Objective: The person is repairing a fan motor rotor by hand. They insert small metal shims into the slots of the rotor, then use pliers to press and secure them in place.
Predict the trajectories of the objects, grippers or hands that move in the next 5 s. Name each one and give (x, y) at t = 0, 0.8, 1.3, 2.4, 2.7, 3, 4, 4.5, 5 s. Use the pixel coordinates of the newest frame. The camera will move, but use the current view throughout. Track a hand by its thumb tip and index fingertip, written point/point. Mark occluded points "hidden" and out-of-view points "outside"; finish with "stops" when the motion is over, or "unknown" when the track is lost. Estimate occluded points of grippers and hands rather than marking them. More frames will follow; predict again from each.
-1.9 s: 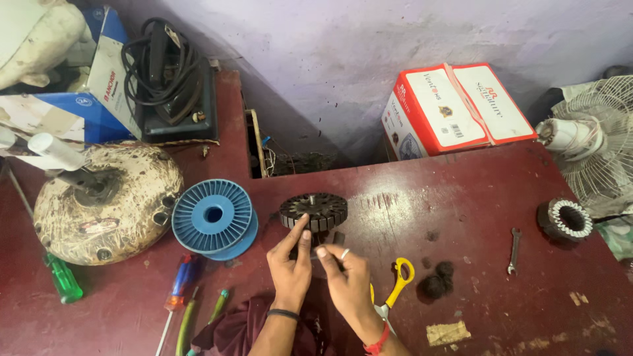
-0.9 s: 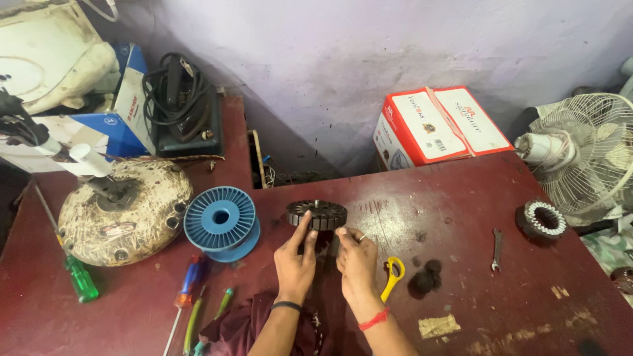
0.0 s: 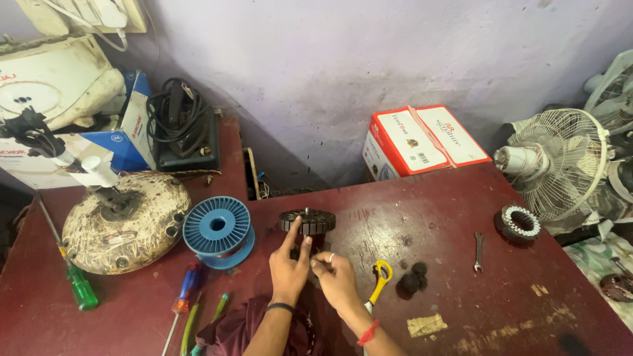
left hand: (310, 239)/(298, 215) (304, 241)/(297, 214) (297, 240)/(296, 217) (300, 238)/(293, 216) (297, 237)/(289, 215) (299, 238)/(292, 216) (292, 240)/(290, 216) (298, 240)/(288, 217) (291, 241)/(286, 218)
right hand: (313, 262)/(311, 263) (336, 211)/(330, 213) (315, 240)/(314, 249) (329, 233)/(326, 237) (318, 244)/(322, 240) (321, 232)/(325, 228) (298, 258)/(307, 262) (316, 213)/(315, 228) (311, 294)/(318, 305)

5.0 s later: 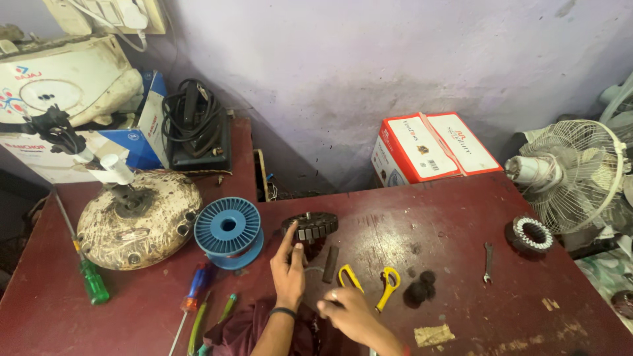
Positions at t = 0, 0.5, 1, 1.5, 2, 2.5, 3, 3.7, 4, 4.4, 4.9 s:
left hand: (300, 246)/(295, 222) (316, 247)/(298, 221) (304, 252)/(293, 223) (292, 237)/(298, 234) (303, 240)/(299, 267) (312, 238)/(312, 265) (333, 246)/(338, 279) (330, 256)/(330, 274) (328, 252)/(330, 258) (317, 246)/(336, 260) (304, 237)/(306, 259)
right hand: (319, 301)/(325, 312) (364, 296)/(365, 302) (562, 254)/(558, 255) (319, 317)/(319, 298) (327, 299)/(331, 303) (337, 274)/(340, 281) (345, 268)/(349, 278) (328, 304)/(332, 305) (326, 308)/(330, 306) (338, 281)/(339, 281) (321, 291)/(322, 288)

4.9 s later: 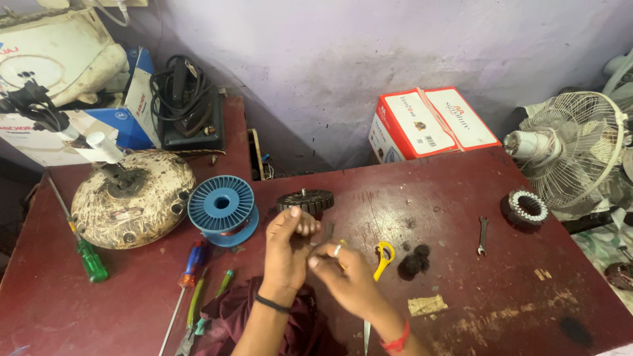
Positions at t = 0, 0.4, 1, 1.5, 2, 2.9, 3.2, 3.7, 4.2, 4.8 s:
small bundle of thin dark winding wire: (305, 233) (302, 242) (310, 236) (327, 243) (332, 248) (268, 258) (251, 259) (317, 272) (327, 255) (297, 247)
left hand: (295, 209)/(297, 231) (287, 212)/(296, 239) (294, 209)/(308, 225) (319, 235)/(329, 247) (326, 231)/(331, 225) (246, 209)/(252, 239) (256, 204)/(238, 238) (317, 291)/(313, 271) (321, 265)/(318, 290) (307, 234)/(300, 255)
right hand: (314, 262)/(314, 260) (316, 264)/(323, 226) (344, 230)/(345, 219) (363, 228)/(359, 220) (323, 252)/(333, 222) (304, 293)/(323, 238) (323, 287)/(324, 273) (315, 234)/(305, 248) (323, 227)/(313, 232) (324, 201)/(317, 207)

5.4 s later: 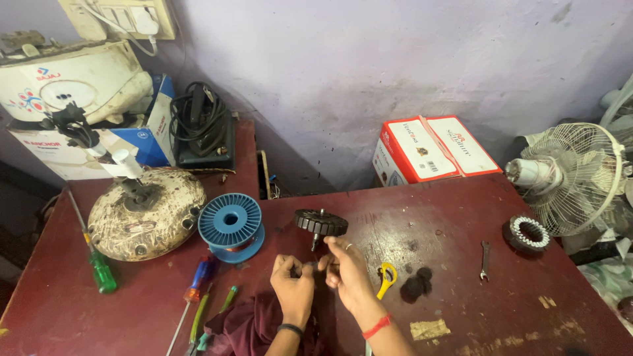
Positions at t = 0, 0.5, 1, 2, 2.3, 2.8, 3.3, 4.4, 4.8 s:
small bundle of thin dark winding wire: (298, 270) (295, 272) (287, 275) (297, 272) (305, 268) (310, 272) hidden (316, 270) (288, 264)
left hand: (306, 267)/(298, 275) (300, 273)/(299, 266) (280, 264)/(282, 259) (285, 247)/(300, 263) (295, 255)/(305, 249) (302, 258)/(319, 259) (317, 269)/(326, 280) (311, 266)/(314, 284) (278, 249)/(280, 267)
right hand: (333, 243)/(328, 244) (327, 243)/(318, 253) (307, 280)/(301, 276) (309, 305)/(296, 288) (309, 306)/(301, 294) (309, 299)/(306, 291) (313, 247)/(312, 248) (317, 232)/(311, 231) (304, 249)/(298, 248)

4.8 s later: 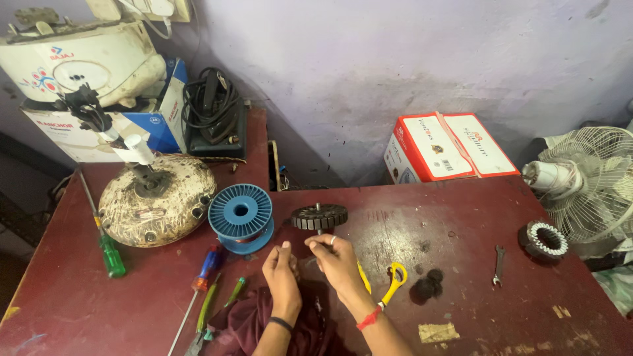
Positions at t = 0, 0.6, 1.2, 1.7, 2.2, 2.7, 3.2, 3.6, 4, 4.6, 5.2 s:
small bundle of thin dark winding wire: (295, 259) (306, 247) (320, 248) (314, 245) (311, 246) (310, 249) (312, 247) (316, 249) (315, 252) (315, 248) (309, 241)
left hand: (285, 243)/(287, 261) (319, 235)/(319, 238) (312, 239)/(318, 251) (310, 234)/(318, 247) (308, 234)/(318, 252) (314, 245)/(318, 247) (316, 249)/(318, 251) (320, 254)/(323, 259) (312, 240)/(316, 254) (312, 236)/(323, 249) (313, 236)/(319, 249)
right hand: (311, 245)/(306, 244) (331, 260)/(327, 257) (336, 231)/(332, 230) (322, 251)/(319, 250) (319, 250)/(314, 242) (319, 256)/(315, 251) (321, 241)/(319, 243) (322, 245)/(320, 243) (323, 255)/(320, 254) (322, 256)/(319, 257) (367, 233)/(362, 230)

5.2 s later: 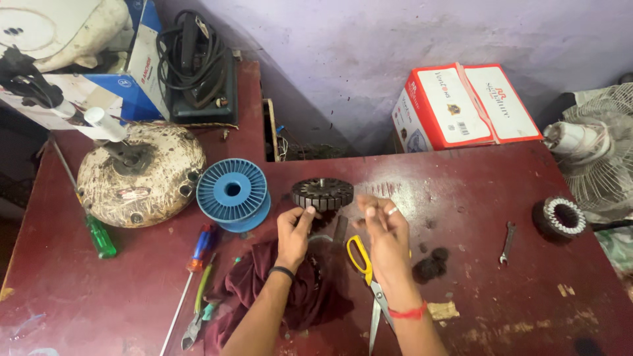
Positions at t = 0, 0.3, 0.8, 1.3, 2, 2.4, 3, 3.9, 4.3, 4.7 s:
small bundle of thin dark winding wire: (307, 216) (308, 216) (310, 215) (311, 219) (326, 234) (322, 221) (304, 222) (329, 231) (320, 229) (311, 226)
left hand: (312, 208)/(318, 221) (309, 206)/(314, 225) (315, 207)/(314, 228) (326, 212)/(322, 219) (335, 238)/(334, 233) (321, 219)/(320, 227) (301, 200)/(319, 215) (325, 231)/(332, 222) (320, 229)/(322, 228) (315, 217)/(313, 221)
right hand: (371, 210)/(365, 207) (344, 212)/(339, 213) (363, 200)/(359, 200) (344, 248)/(339, 249) (332, 222)/(331, 220) (338, 202)/(333, 207) (308, 245)/(307, 248) (339, 227)/(339, 220) (329, 218)/(328, 218) (339, 222)/(338, 226)

